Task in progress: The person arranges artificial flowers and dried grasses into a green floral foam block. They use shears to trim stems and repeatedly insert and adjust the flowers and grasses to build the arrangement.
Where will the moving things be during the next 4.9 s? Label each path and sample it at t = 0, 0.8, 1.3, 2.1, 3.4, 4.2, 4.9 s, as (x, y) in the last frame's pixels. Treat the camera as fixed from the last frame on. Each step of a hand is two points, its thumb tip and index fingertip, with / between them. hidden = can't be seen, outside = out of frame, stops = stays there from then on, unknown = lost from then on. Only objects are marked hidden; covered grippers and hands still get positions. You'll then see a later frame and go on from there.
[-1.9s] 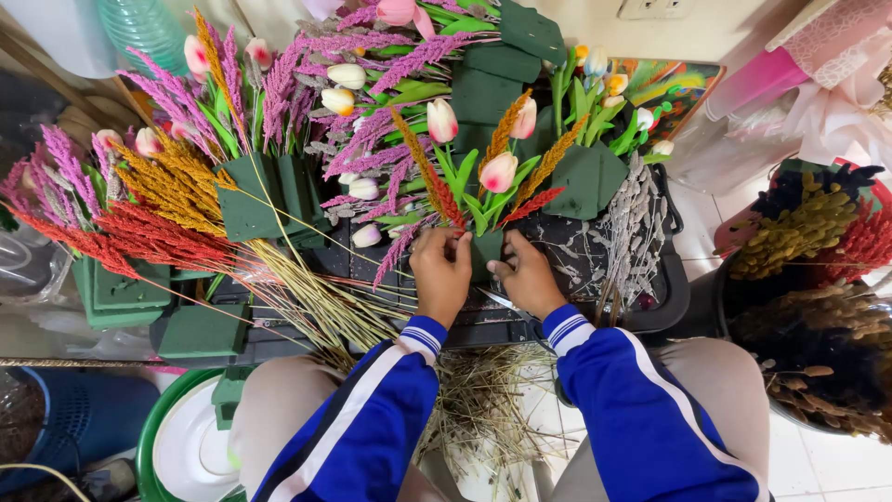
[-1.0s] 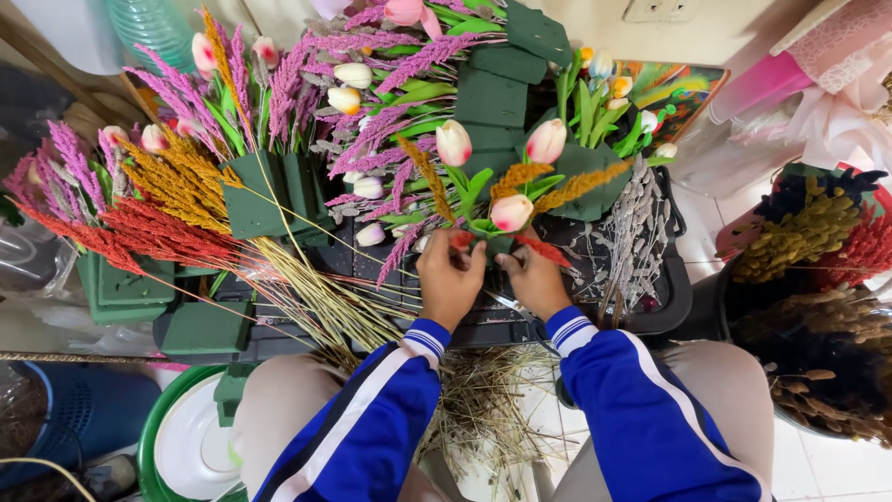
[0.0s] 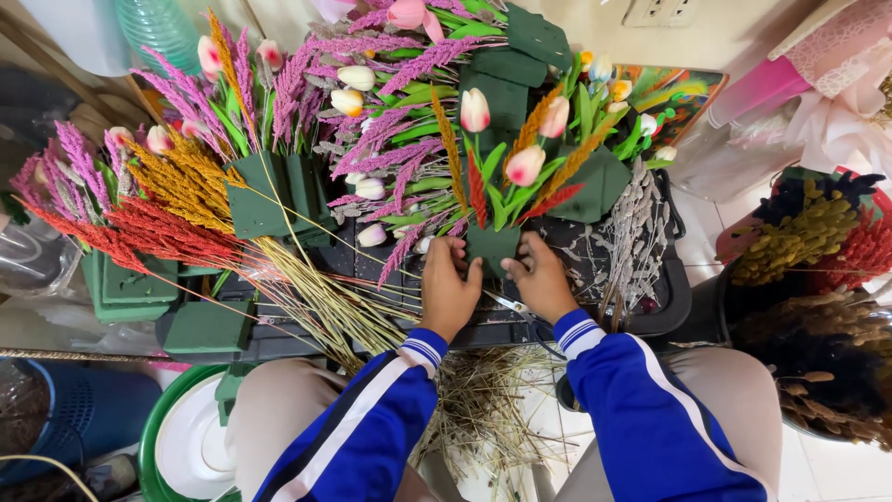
dark-handled scissors: (517, 308) (517, 308) (520, 314) (560, 314) (523, 279) (521, 278) (519, 288)
red dried grass stem: hidden hidden (168, 279) (428, 148) (440, 145) (442, 138) (442, 131)
left hand: (475, 261)/(458, 249) (218, 244)/(217, 251) (204, 295)/(202, 294) (440, 249)/(445, 247) (452, 234)/(455, 230) stops
right hand: (503, 260)/(506, 245) (524, 271)/(530, 256) (542, 326)/(544, 311) (589, 328)/(569, 307) (539, 302)/(527, 280) stops

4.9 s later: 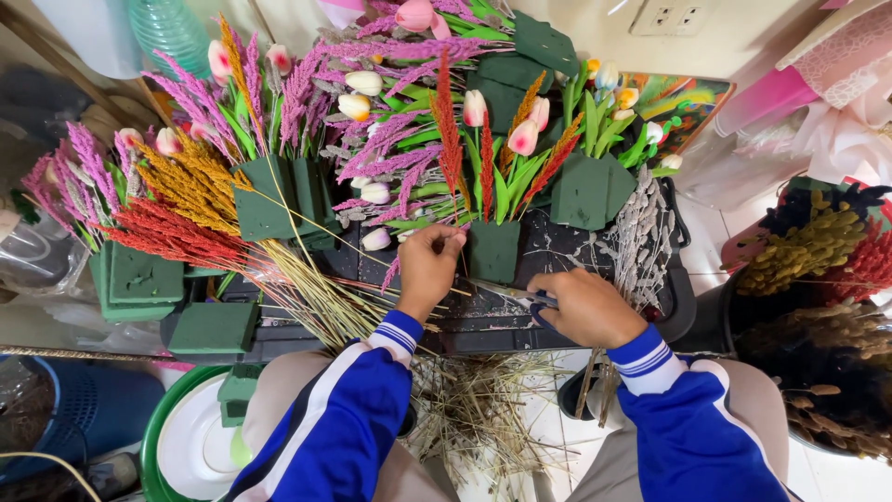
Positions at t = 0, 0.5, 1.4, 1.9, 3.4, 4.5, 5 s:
green foam block with tulip arrangement: (493, 244) (493, 244) (499, 246) (514, 269) (534, 296) stops
dark-handled scissors: (524, 297) (517, 323) (553, 339) stops
red dried grass stem: (449, 137) (462, 159) (686, 169) (746, 163) (700, 130) (666, 139) (652, 118)
left hand: (461, 237)/(463, 232) (485, 259)/(489, 255) (490, 260)/(470, 240) (497, 277)/(496, 259) (509, 304)/(511, 284) stops
right hand: (544, 312)/(531, 287) (536, 319)/(531, 316) (593, 234)/(586, 227) (644, 212)/(636, 209) (597, 218)/(590, 214) (580, 249)/(577, 236) (570, 249)/(572, 245)

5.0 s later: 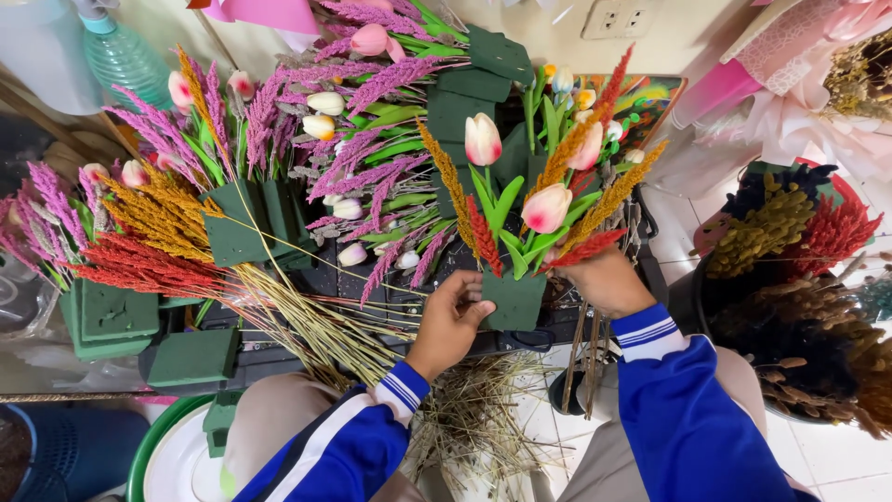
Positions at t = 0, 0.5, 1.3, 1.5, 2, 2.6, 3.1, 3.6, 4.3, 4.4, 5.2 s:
green foam block with tulip arrangement: (513, 294) (515, 293) (514, 292) (513, 291) (507, 282) (509, 286) (509, 290) (511, 289) (469, 245) (462, 241) (458, 254)
dark-handled scissors: (531, 339) (531, 339) (531, 339) (531, 339) (531, 339) (531, 339) (531, 339) (531, 339) (531, 339) (531, 339) (482, 332)
red dried grass stem: (602, 119) (596, 125) (580, 112) (584, 109) (553, 126) (582, 120) (576, 114) (571, 131) (503, 125) (497, 105) (487, 125)
left hand: (485, 301)/(484, 282) (486, 301)/(485, 281) (491, 301)/(485, 281) (488, 301)/(485, 281) (482, 296)/(482, 276) (483, 298)/(480, 277) (485, 301)/(481, 281) (483, 303)/(483, 283) (453, 260)/(446, 242) (446, 254)/(438, 240) (211, 308)/(218, 323)
right hand: (538, 249)/(540, 245) (547, 249)/(547, 254) (535, 248)/(549, 253) (532, 251)/(553, 259) (548, 245)/(540, 244) (540, 246)/(536, 243) (535, 257)/(533, 251) (542, 256)/(537, 246) (545, 268)/(538, 258) (533, 293)/(526, 281) (529, 345)/(516, 327)

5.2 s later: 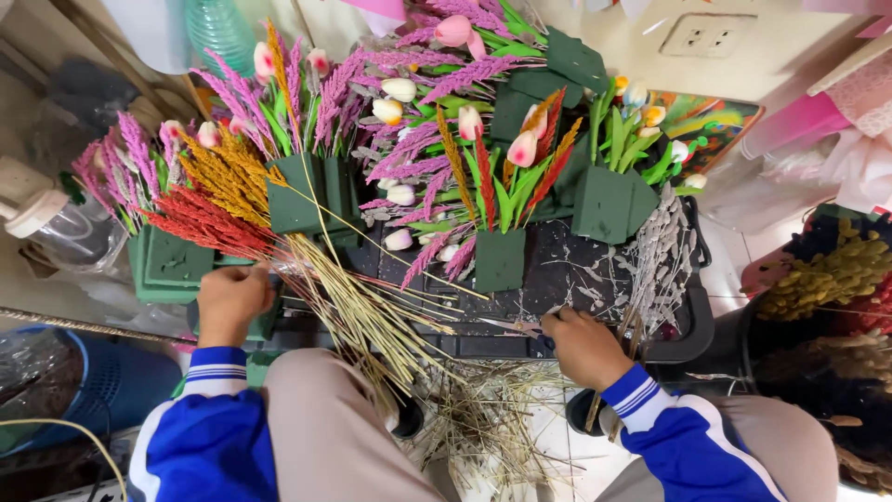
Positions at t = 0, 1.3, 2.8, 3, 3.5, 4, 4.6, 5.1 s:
red dried grass stem: hidden hidden hidden hidden (157, 209) (187, 218) (161, 204) (33, 86)
left hand: (261, 270)/(266, 285) (17, 171)/(24, 175) (278, 241)/(252, 249) (264, 248)/(257, 261) (234, 237)/(238, 250) (261, 239)/(257, 256) (241, 231)/(231, 242) (107, 132)/(106, 156)
right hand: (560, 354)/(548, 334) (584, 348)/(556, 339) (564, 351)/(556, 333) (567, 352)/(563, 331) (569, 346)/(562, 320) (568, 342)/(559, 318) (568, 339)/(557, 313) (574, 340)/(549, 308)

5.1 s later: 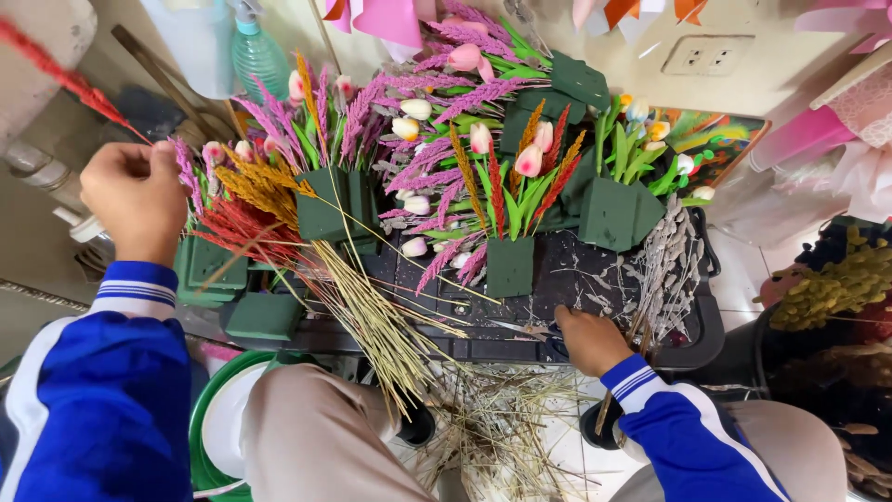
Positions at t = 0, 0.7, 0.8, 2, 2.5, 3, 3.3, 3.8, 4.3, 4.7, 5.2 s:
dark-handled scissors: (545, 332) (544, 331) (543, 331) (538, 329) (538, 329) (538, 329) (538, 329) (544, 329) (548, 326) (564, 301) (545, 282)
red dried grass stem: (105, 106) (131, 137) (129, 131) (120, 134) (113, 134) (43, 145) outside (394, 163) (454, 178) (459, 177) (466, 177)
left hand: (161, 145)/(159, 165) (169, 175)/(165, 181) (179, 185)/(173, 189) (180, 181)/(174, 190) (190, 202)/(184, 203) (113, 178)/(108, 177) outside (414, 222)/(413, 221) (458, 236)/(458, 233) (466, 235)/(466, 232) (475, 237)/(476, 234)
right hand: (583, 343)/(558, 313) (584, 345)/(560, 314) (585, 344)/(562, 321) (553, 349)/(556, 337) (267, 318)/(272, 323) (325, 328)/(324, 315) (367, 345)/(370, 327) (567, 350)/(562, 327) (579, 342)/(558, 310) (589, 332)/(578, 302) (563, 314)/(555, 288)

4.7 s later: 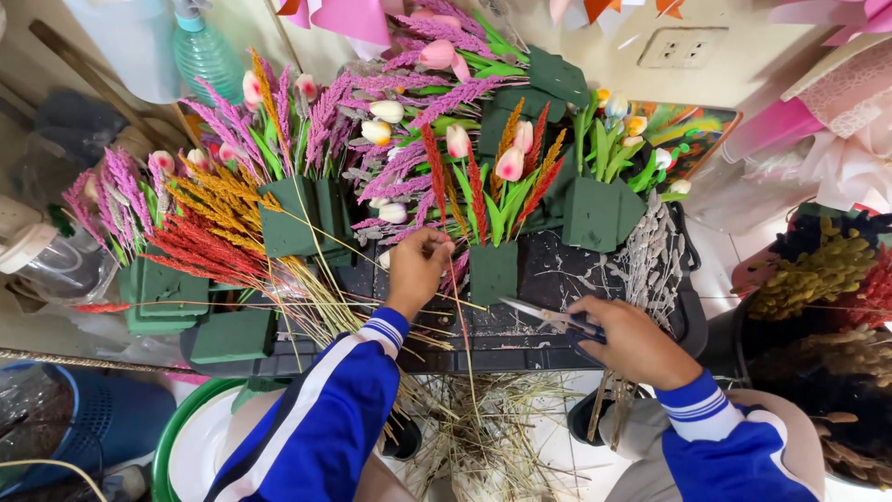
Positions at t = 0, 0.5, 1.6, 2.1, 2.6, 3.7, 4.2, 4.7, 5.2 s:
green foam block with tulip arrangement: (493, 266) (493, 266) (493, 266) (493, 266) (493, 266) (506, 308) (498, 317) stops
dark-handled scissors: (560, 321) (542, 304) (520, 317) (516, 325) (545, 372) stops
red dried grass stem: (537, 139) (537, 139) (537, 139) (537, 139) (537, 139) (573, 159) (551, 161) (547, 169) (546, 178)
red dried grass stem: (439, 187) (447, 186) (447, 182) (446, 183) (455, 204) (354, 155) (404, 155) (426, 149) (444, 159)
left hand: (449, 248)/(449, 244) (459, 249)/(460, 245) (462, 244)/(461, 240) (456, 242)/(455, 238) (482, 287)/(483, 285) (403, 226)/(401, 222) (445, 237)/(447, 234) (460, 242)/(459, 237) (466, 250)/(463, 247)
right hand: (584, 348)/(571, 315) (557, 330)/(548, 302) (541, 339)/(530, 317) (535, 342)/(521, 320) (532, 316)/(532, 306) (529, 321)/(530, 300) (516, 328)/(517, 307) (519, 327)/(519, 310) (518, 329)/(521, 319)

